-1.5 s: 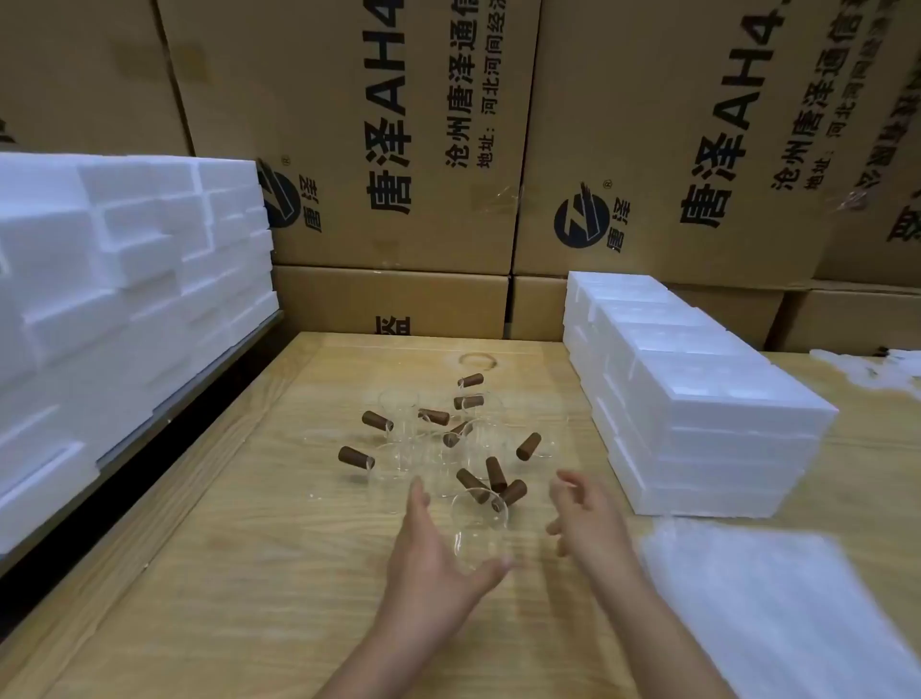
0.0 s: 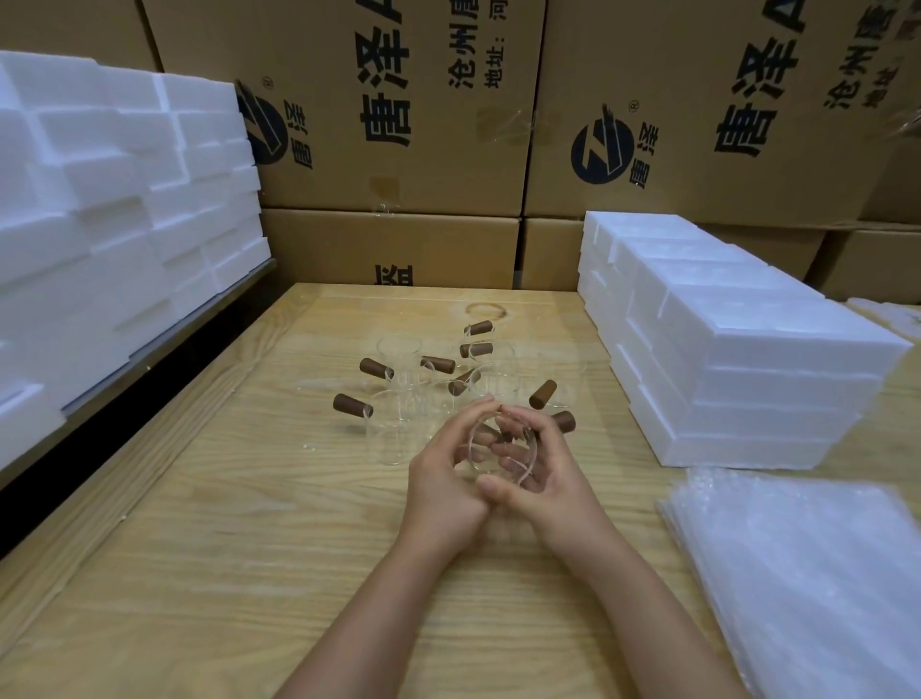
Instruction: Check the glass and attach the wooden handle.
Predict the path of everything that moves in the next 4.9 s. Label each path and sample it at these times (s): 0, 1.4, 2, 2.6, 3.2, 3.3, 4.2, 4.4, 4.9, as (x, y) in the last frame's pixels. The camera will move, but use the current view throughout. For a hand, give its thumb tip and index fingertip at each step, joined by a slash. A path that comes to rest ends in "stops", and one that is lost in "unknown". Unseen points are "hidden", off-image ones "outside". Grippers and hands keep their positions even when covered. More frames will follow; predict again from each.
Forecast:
glass cup with wooden handle: (504, 450) (496, 443) (511, 426) (506, 442) (526, 452) (523, 446) (522, 448) (525, 450) (514, 449)
left hand: (504, 475)/(507, 400) (532, 472)/(501, 397) (553, 499)/(476, 370) (532, 456)/(493, 385) (535, 463)/(510, 397) (534, 464)/(503, 395) (544, 474)/(507, 402) stops
right hand: (475, 487)/(497, 412) (489, 465)/(539, 383) (571, 411)/(560, 411) (548, 411)/(549, 400) (499, 438)/(557, 400) (481, 451)/(541, 404) (546, 410)/(533, 436) (497, 425)/(529, 425) (549, 418)/(528, 430)

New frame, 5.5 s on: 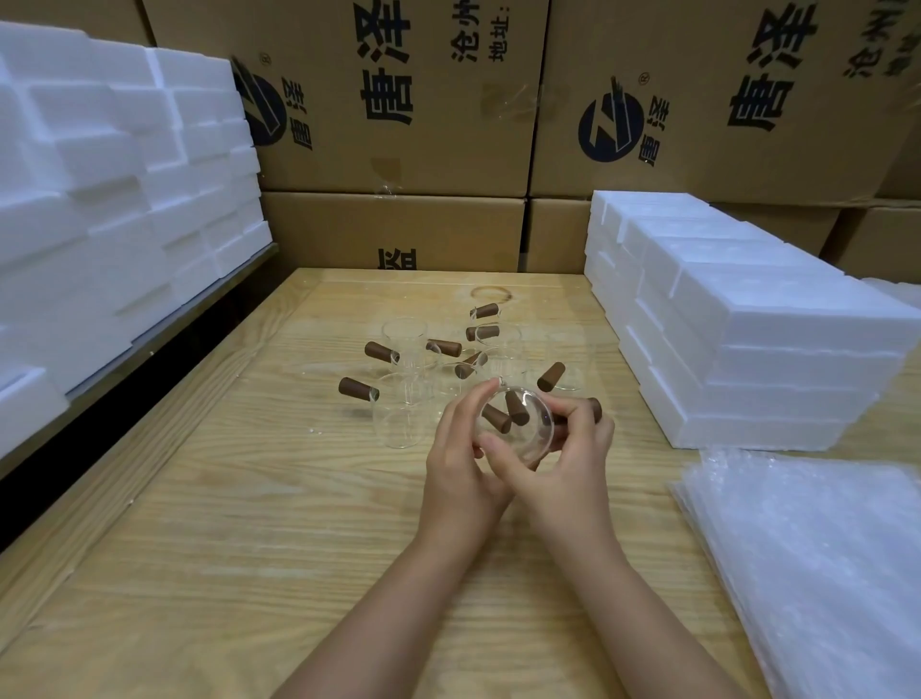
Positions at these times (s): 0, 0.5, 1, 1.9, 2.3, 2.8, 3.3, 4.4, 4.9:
glass cup with wooden handle: (515, 427) (525, 430) (528, 413) (518, 394) (528, 387) (521, 388) (533, 387) (539, 386) (526, 387)
left hand: (533, 446)/(499, 381) (549, 446)/(513, 378) (575, 478)/(489, 359) (521, 428)/(499, 391) (514, 413)/(506, 392) (511, 417)/(501, 387) (522, 424)/(496, 376) (526, 419)/(497, 380) (510, 416)/(502, 391)
right hand: (475, 447)/(532, 400) (578, 394)/(562, 392) (588, 384)/(556, 387) (517, 417)/(540, 407) (560, 402)/(536, 403) (544, 393)/(555, 390) (543, 405)/(560, 394) (550, 397)/(562, 367) (561, 394)/(530, 380)

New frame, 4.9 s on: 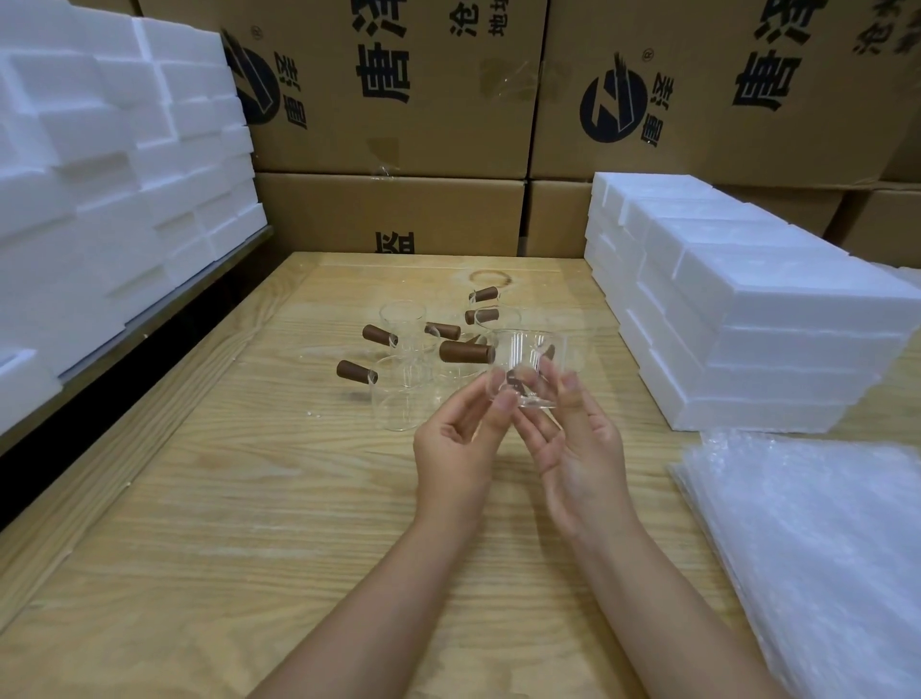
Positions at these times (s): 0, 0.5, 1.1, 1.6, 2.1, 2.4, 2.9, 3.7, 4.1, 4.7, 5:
glass cup with wooden handle: (527, 368) (526, 373) (528, 375) (525, 380) (528, 380) (514, 391) (507, 390) (524, 398) (514, 402) (522, 403) (512, 400)
left hand: (510, 397)/(502, 372) (532, 414)/(496, 373) (512, 385)/(531, 384) (532, 413)/(499, 363) (463, 369)/(467, 353) (528, 412)/(511, 372) (512, 404)/(523, 389) (540, 422)/(515, 373) (506, 399)/(532, 404) (514, 406)/(517, 380) (502, 393)/(525, 389)
right hand: (562, 375)/(530, 361) (537, 386)/(564, 351) (564, 375)/(531, 350) (556, 374)/(555, 353) (560, 375)/(526, 374) (540, 375)/(513, 380) (516, 394)/(533, 355) (559, 370)/(572, 393) (518, 394)/(520, 381) (581, 372)/(534, 392) (533, 380)/(500, 366)

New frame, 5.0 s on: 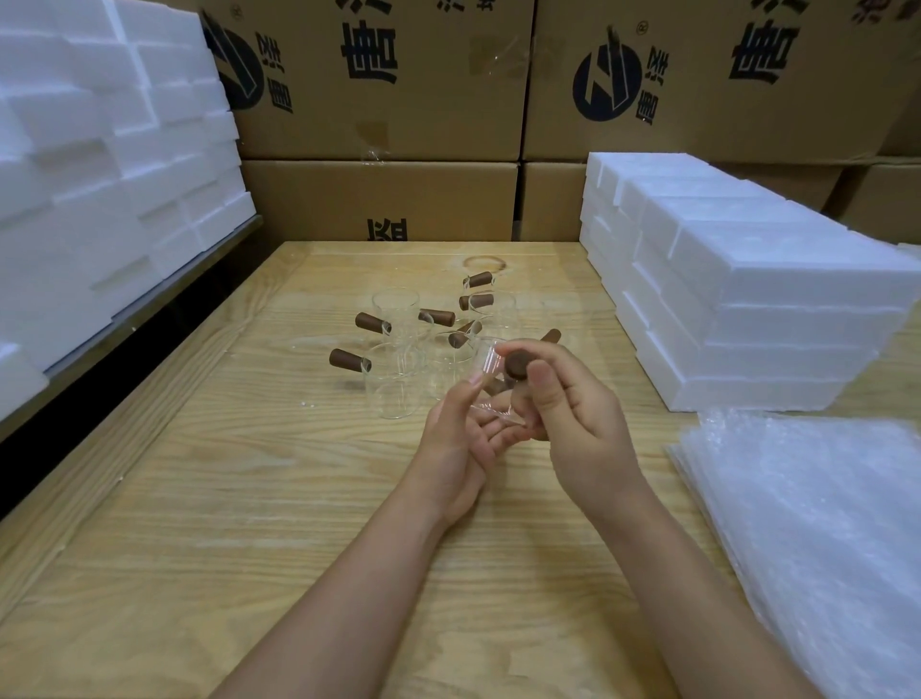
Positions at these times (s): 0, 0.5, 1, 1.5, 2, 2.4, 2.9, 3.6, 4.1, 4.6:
glass cup with wooden handle: (507, 383) (508, 375) (506, 367) (523, 376) (496, 386) (525, 379) (507, 385) (509, 384) (512, 407) (515, 418)
left hand: (496, 376)/(520, 373) (531, 385)/(513, 356) (545, 407)/(480, 330) (530, 414)/(489, 333) (531, 402)/(479, 342) (536, 414)/(496, 339) (547, 421)/(501, 358) (548, 414)/(494, 343) (547, 436)/(495, 379) (547, 449)/(495, 390)
right hand: (527, 361)/(494, 348) (533, 363)/(530, 345) (612, 347)/(567, 366) (594, 364)/(563, 381) (594, 366)/(557, 378) (602, 371)/(561, 387) (595, 352)/(569, 390) (573, 349)/(557, 366) (572, 373)/(560, 398) (570, 391)/(557, 412)

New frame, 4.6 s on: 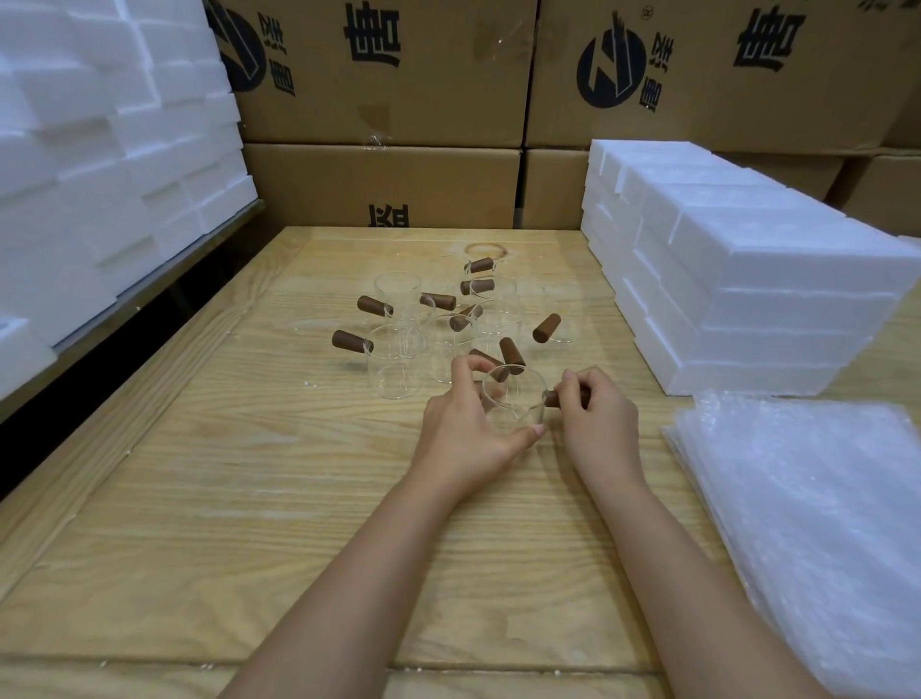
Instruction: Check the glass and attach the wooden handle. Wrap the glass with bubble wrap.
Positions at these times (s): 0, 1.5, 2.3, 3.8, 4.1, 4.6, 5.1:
glass cup with wooden handle: (514, 399) (514, 396) (511, 406) (549, 429) (534, 446) (512, 342) (550, 324)
bubble wrap bag: (812, 522) (783, 478) (494, 334) (494, 337) (502, 345) (517, 353) (564, 349)
left hand: (545, 429)/(495, 371) (518, 370)/(485, 343) (467, 369)/(452, 354) (429, 297)/(423, 280) (447, 312)/(443, 290) (467, 301)/(465, 278) (537, 284)/(551, 282)
right hand: (568, 373)/(556, 394) (819, 345)/(820, 386) (575, 350)/(553, 352) (590, 388)/(579, 397) (598, 365)/(561, 362) (575, 323)/(576, 326) (608, 315)/(615, 309)

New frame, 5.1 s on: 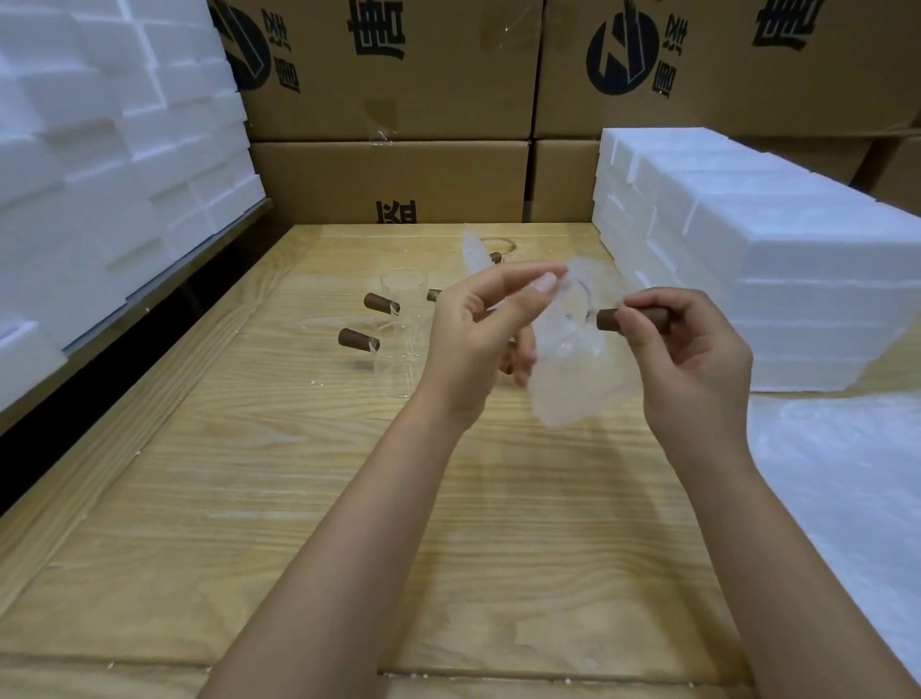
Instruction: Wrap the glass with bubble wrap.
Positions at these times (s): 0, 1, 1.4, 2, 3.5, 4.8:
glass cup with wooden handle: (558, 320) (575, 354) (559, 355) (551, 362) (542, 370) (559, 406)
bubble wrap bag: (573, 346) (572, 358) (559, 336) (555, 348) (567, 334) (563, 399)
left hand: (544, 279)/(560, 276) (535, 365)/(524, 326) (563, 337)/(531, 306) (545, 327)/(516, 309) (541, 342)/(543, 322) (549, 397)/(566, 370)
right hand: (620, 310)/(626, 303) (617, 354)/(625, 328) (589, 335)/(590, 326) (579, 333)/(589, 331) (588, 327)/(580, 325) (544, 385)/(537, 353)

